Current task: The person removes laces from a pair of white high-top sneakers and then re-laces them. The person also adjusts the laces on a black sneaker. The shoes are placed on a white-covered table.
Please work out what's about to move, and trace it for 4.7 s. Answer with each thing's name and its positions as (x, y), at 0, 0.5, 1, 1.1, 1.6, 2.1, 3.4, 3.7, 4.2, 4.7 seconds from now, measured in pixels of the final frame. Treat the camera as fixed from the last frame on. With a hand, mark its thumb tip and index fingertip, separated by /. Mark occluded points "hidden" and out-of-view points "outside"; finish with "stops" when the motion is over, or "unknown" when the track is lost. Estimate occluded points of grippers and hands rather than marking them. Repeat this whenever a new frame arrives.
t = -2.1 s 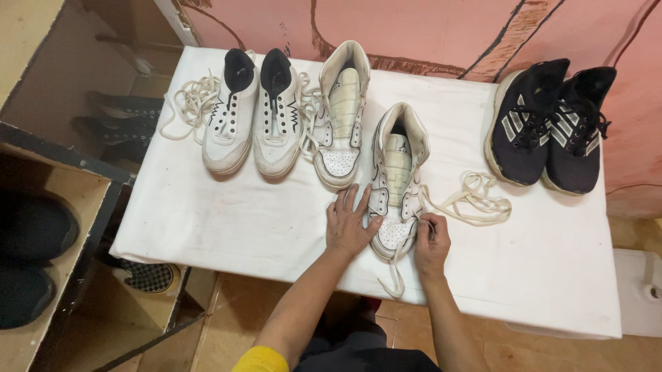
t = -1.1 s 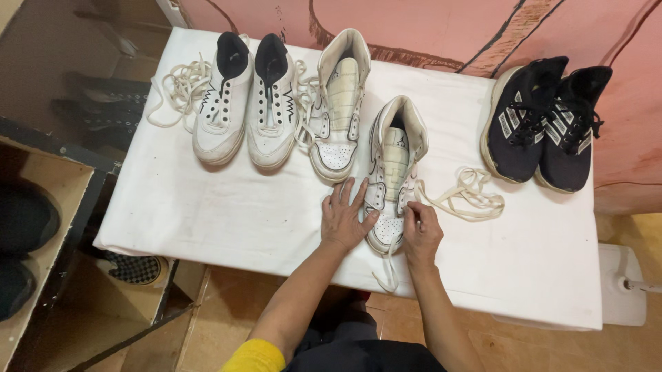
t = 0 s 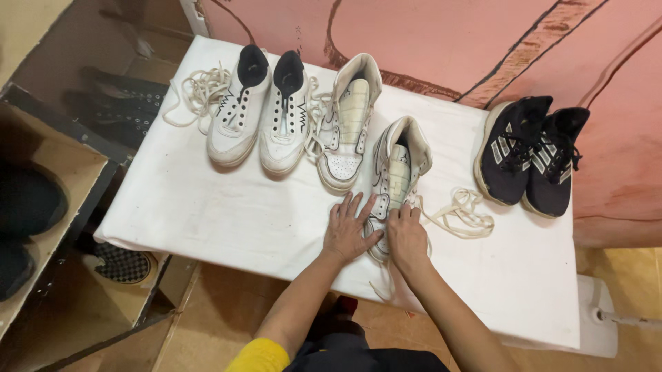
left hand: (381, 235)/(373, 194) (380, 234)/(372, 194) (374, 234)/(367, 197) (373, 237)/(369, 199) (376, 225)/(373, 213) (368, 212)/(365, 210) (370, 217)/(368, 213) (371, 214)/(370, 207) (370, 214)/(369, 209) (334, 184)/(333, 180)
right hand: (397, 226)/(399, 216) (395, 216)/(394, 213) (382, 211)/(379, 208) (383, 211)/(379, 209) (395, 214)/(396, 210) (393, 216)/(393, 209) (386, 218)/(389, 218) (385, 220)/(389, 220) (391, 221)/(391, 217) (399, 220)/(390, 197)

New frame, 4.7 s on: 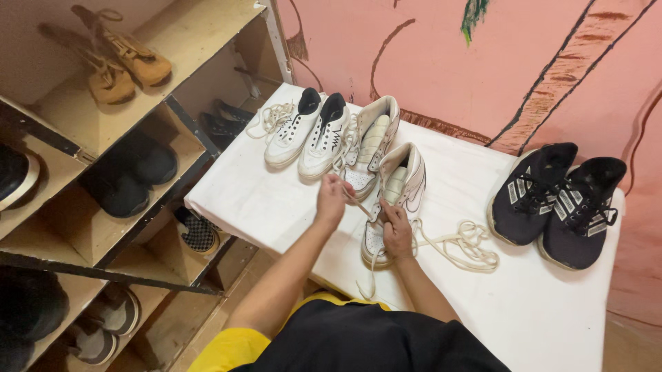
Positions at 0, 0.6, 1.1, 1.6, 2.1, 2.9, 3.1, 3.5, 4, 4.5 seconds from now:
off-white shoelace: (456, 246) (363, 205) (369, 207) (342, 186) (370, 205) (359, 198) (359, 198) (359, 198) (426, 242) (423, 244)
left hand: (341, 184)/(342, 181) (316, 168)/(321, 171) (371, 215)/(372, 205) (266, 124)/(273, 125) (371, 215)/(371, 212) (359, 222)/(364, 211) (362, 224)/(367, 213) (373, 221)/(377, 215) (384, 240)/(377, 214) (385, 242)/(378, 214)
right hand: (389, 223)/(382, 199) (395, 213)/(373, 200) (395, 215)/(374, 197) (399, 219)/(372, 201) (383, 208)/(378, 197) (429, 235)/(427, 220) (428, 235)/(427, 219) (427, 232)/(423, 220) (446, 234)/(444, 227) (398, 257)/(397, 268)

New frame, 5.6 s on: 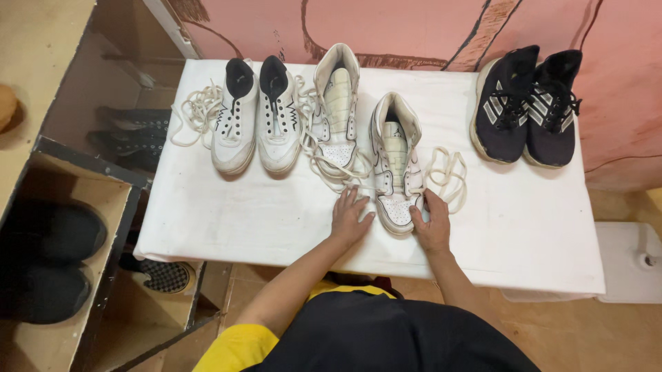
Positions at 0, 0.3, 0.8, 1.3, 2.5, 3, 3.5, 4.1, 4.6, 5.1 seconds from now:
white high-top sneaker: (397, 163) (395, 166) (397, 169) (400, 169) (404, 172) (404, 170) (405, 165) (412, 164) (416, 171) (417, 168)
off-white shoelace: (350, 175) (345, 178) (346, 178) (343, 173) (350, 175) (355, 182) (356, 185) (430, 181) (381, 185) (387, 180)
left hand: (376, 215)/(368, 196) (372, 198)/(372, 197) (379, 189)/(377, 187) (363, 193)/(360, 188) (375, 184)/(374, 179) (384, 197)/(385, 190) (416, 223)/(398, 190) (417, 224)/(397, 190) (403, 216)/(396, 212) (393, 191)/(385, 182)
right hand: (411, 210)/(426, 192) (410, 211)/(424, 193) (410, 213)/(424, 195) (412, 213)/(425, 192) (413, 214)/(426, 192) (427, 209)/(426, 191) (430, 205)/(424, 189) (435, 200)/(433, 195) (402, 183)/(399, 178) (403, 188)/(402, 182)

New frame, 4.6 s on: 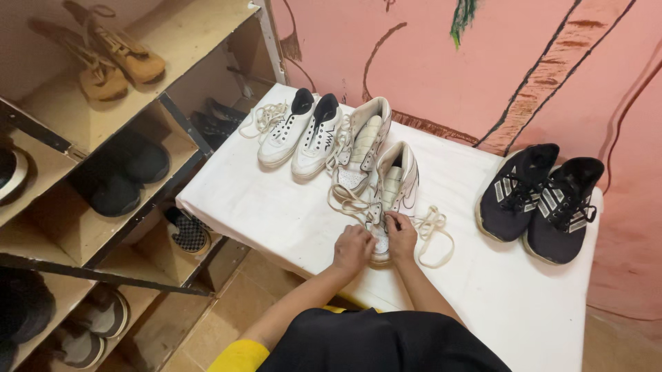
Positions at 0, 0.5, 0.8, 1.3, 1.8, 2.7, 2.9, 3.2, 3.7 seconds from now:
white high-top sneaker: (391, 200) (392, 198) (394, 200) (395, 199) (394, 201) (385, 188) (386, 190) (389, 191) (390, 195)
off-white shoelace: (370, 212) (378, 210) (378, 211) (378, 209) (375, 208) (357, 201) (357, 198) (356, 198) (363, 200)
left hand: (374, 241)/(369, 235) (377, 219)/(373, 209) (373, 216)/(374, 209) (372, 216)/(374, 208) (374, 214)/(372, 211) (350, 206)/(348, 201) (364, 214)/(362, 210) (338, 186)/(339, 186) (373, 209)/(363, 205)
right hand: (388, 216)/(388, 211) (385, 219)/(385, 213) (384, 218)/(385, 213) (382, 220)/(383, 216) (382, 221)/(384, 219) (356, 229)/(390, 209) (361, 230)/(394, 207) (362, 234)/(393, 205) (364, 235)/(395, 213)

